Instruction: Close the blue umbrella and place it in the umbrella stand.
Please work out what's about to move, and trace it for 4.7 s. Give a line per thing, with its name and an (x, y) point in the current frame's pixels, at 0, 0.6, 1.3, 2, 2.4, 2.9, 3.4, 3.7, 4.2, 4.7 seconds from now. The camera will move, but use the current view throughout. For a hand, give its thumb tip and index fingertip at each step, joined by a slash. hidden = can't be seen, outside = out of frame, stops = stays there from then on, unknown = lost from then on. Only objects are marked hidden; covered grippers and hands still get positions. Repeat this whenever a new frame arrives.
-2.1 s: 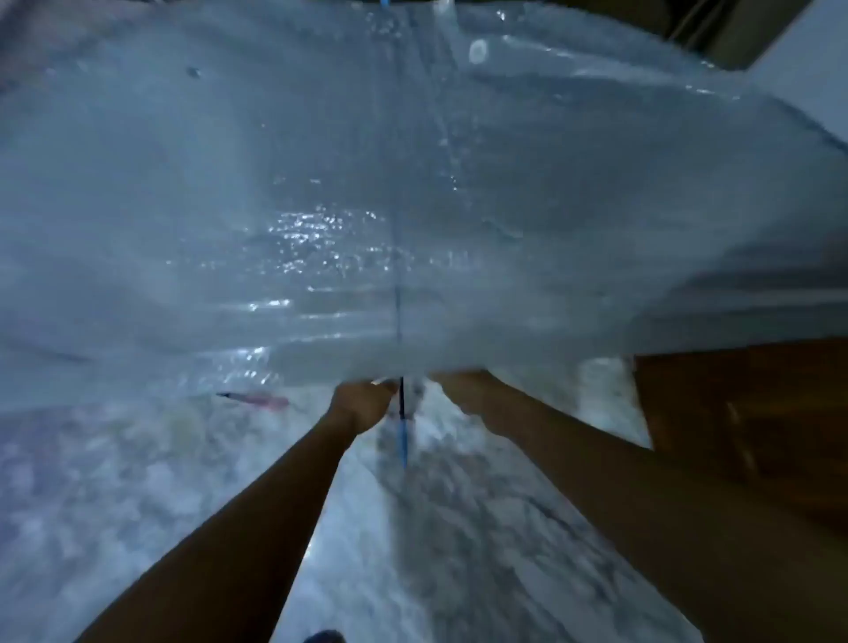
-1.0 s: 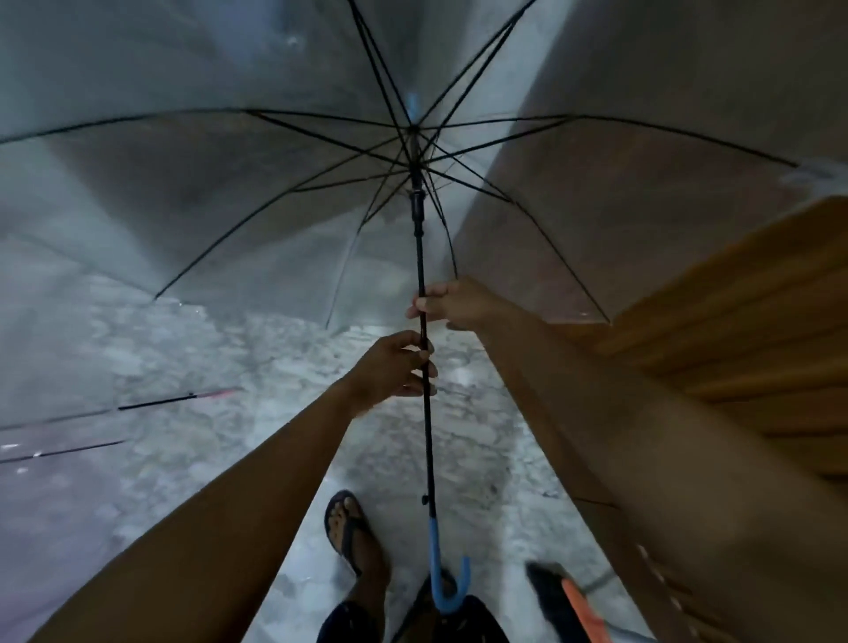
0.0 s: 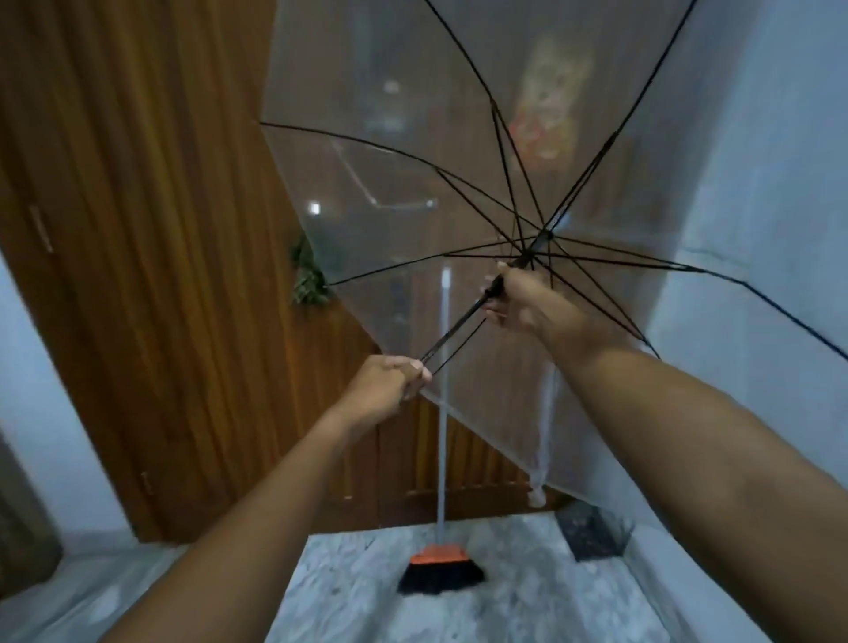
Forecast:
clear blue umbrella: (523, 259) (810, 228) outside outside outside (755, 203) outside outside (749, 238) (745, 313)
left hand: (417, 359)/(429, 385) (586, 422)/(582, 476) outside (817, 388)/(847, 455) (748, 411)/(784, 475) (638, 338)/(663, 388) (842, 383)/(808, 464) (730, 276)/(676, 285) outside/(800, 266) outside/(808, 454)
right hand: (499, 266)/(489, 282) (706, 287)/(652, 308) outside outside/(832, 317) (749, 348)/(726, 363) outside (821, 209)/outside outside outside/(765, 276) outside/(811, 322)

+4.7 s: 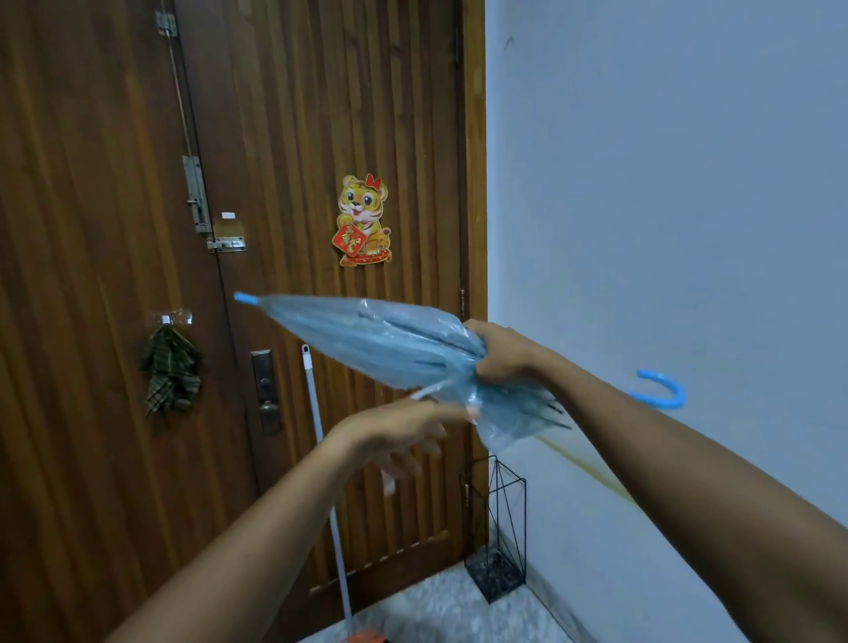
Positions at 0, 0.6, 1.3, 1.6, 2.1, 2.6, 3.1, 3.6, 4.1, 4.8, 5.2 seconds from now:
clear blue umbrella: (424, 351) (404, 397) (367, 399) (371, 399) (366, 410) (363, 412) (372, 411) (402, 395) (417, 396) (403, 372) (420, 387)
left hand: (482, 410)/(456, 422) (406, 414)/(398, 401) (384, 405)/(366, 391) (386, 416)/(385, 400) (383, 417)/(386, 403) (382, 420)/(388, 408) (388, 426)/(399, 414) (408, 408)/(443, 406) (462, 416)/(444, 400) (410, 408)/(424, 401) (410, 386)/(441, 388)
right hand: (474, 374)/(456, 350) (461, 358)/(438, 318) (431, 348)/(431, 359) (426, 359)/(424, 359) (442, 353)/(439, 358) (439, 355)/(429, 358) (434, 357)/(442, 367) (425, 346)/(441, 350) (404, 365)/(429, 362) (434, 333)/(438, 347) (430, 336)/(428, 325)

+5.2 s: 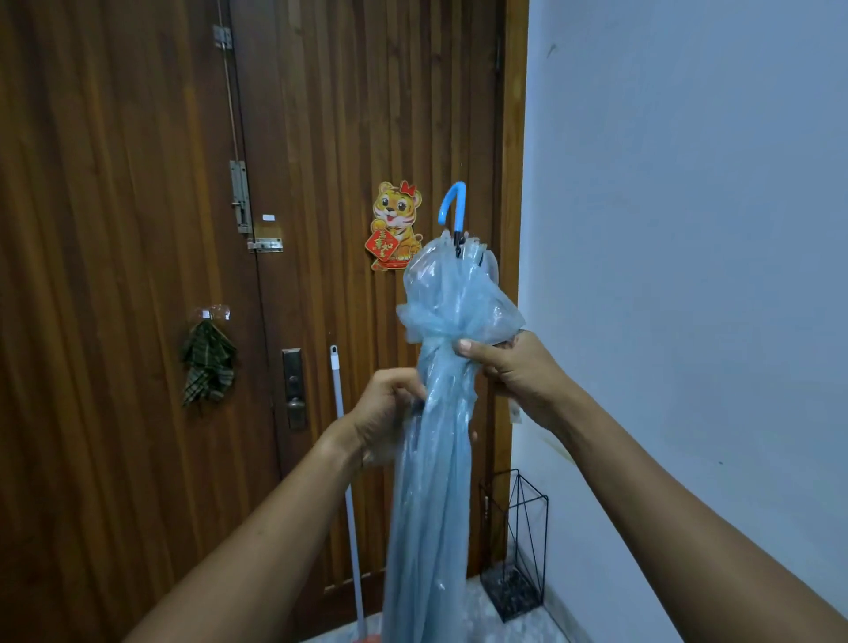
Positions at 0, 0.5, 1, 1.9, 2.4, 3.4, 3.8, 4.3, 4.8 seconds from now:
clear blue umbrella: (444, 398) (407, 404) (438, 401) (432, 385) (450, 383) (441, 387) (436, 405) (406, 400) (343, 403)
left hand: (434, 397)/(465, 400) (424, 430)/(424, 410) (447, 416)/(488, 417) (449, 420)/(446, 402) (484, 397)/(448, 361) (463, 378)/(447, 342) (439, 399)/(443, 363) (397, 360)/(409, 357) (354, 370)/(374, 373)
right hand: (457, 346)/(455, 335) (445, 361)/(469, 377) (461, 358)/(452, 366) (465, 355)/(474, 365) (454, 346)/(462, 353) (446, 349)/(455, 354) (439, 358)/(440, 355) (423, 356)/(416, 352) (369, 375)/(377, 372)

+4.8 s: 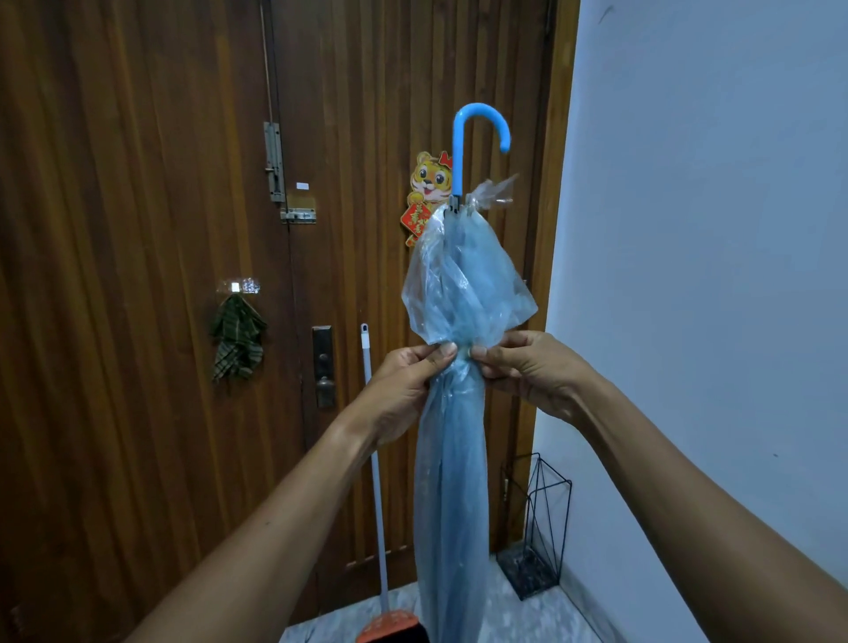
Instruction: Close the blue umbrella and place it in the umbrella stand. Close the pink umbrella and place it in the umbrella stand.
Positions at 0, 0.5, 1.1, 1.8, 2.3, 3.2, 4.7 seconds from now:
clear blue umbrella: (456, 387) (454, 381) (537, 341) (537, 416) (534, 453) (539, 425) hidden
left hand: (453, 351)/(471, 354) (457, 365)/(466, 368) (529, 332)/(526, 327) (536, 420)/(536, 417) (535, 456)/(532, 458) (395, 493)/(384, 496) outside
right hand: (474, 356)/(474, 354) (462, 353)/(464, 347) (538, 337)/(539, 333) (537, 428)/(539, 427) (533, 458)/(539, 461) (414, 476)/(407, 472) outside

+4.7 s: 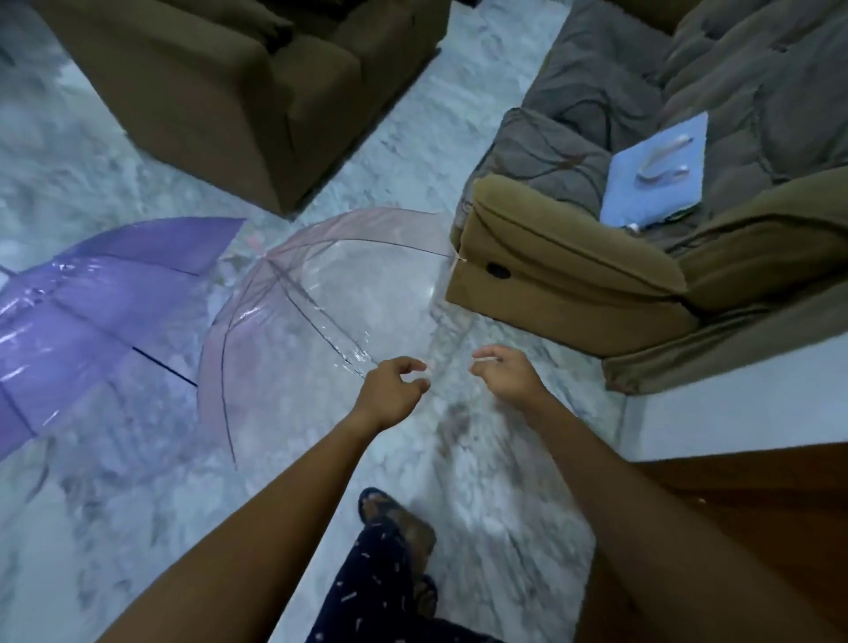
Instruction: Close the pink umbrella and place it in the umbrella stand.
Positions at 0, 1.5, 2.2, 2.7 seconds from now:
clear pink umbrella: (318, 325) (323, 287) outside outside
left hand: (429, 379)/(426, 368) (376, 350)/(383, 344) (373, 116)/(387, 144) (445, 47)/(435, 74)
right hand: (468, 365)/(468, 359) (358, 331)/(354, 336) outside outside

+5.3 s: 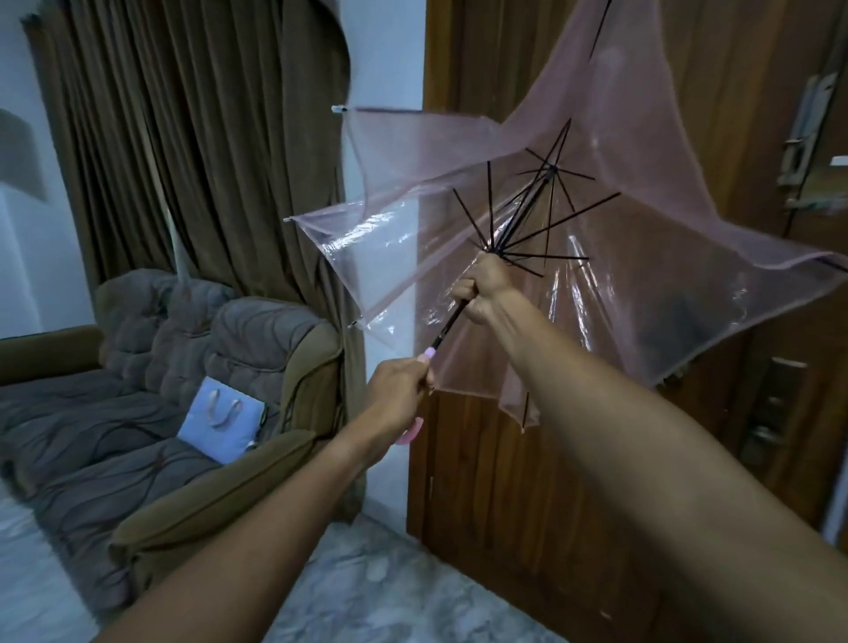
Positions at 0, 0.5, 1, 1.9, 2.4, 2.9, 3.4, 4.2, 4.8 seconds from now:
clear pink umbrella: (519, 219) (443, 276) (400, 265) (411, 252) (334, 264) (329, 264) (314, 278) (293, 270) (281, 262)
left hand: (430, 352)/(432, 389) (400, 346)/(400, 382) (355, 317)/(371, 348) (356, 301)/(348, 305) (372, 303)/(366, 318) (355, 320)/(357, 302) (354, 327)/(346, 310) (337, 336)/(326, 309) (314, 330)/(313, 314)
right hand: (473, 273)/(483, 268) (421, 323)/(413, 322) (379, 336)/(360, 348) (389, 302)/(405, 294) (356, 356)/(336, 330) (357, 276)/(356, 254) (383, 288)/(381, 298) (373, 288)/(383, 304) (379, 306)/(366, 313)

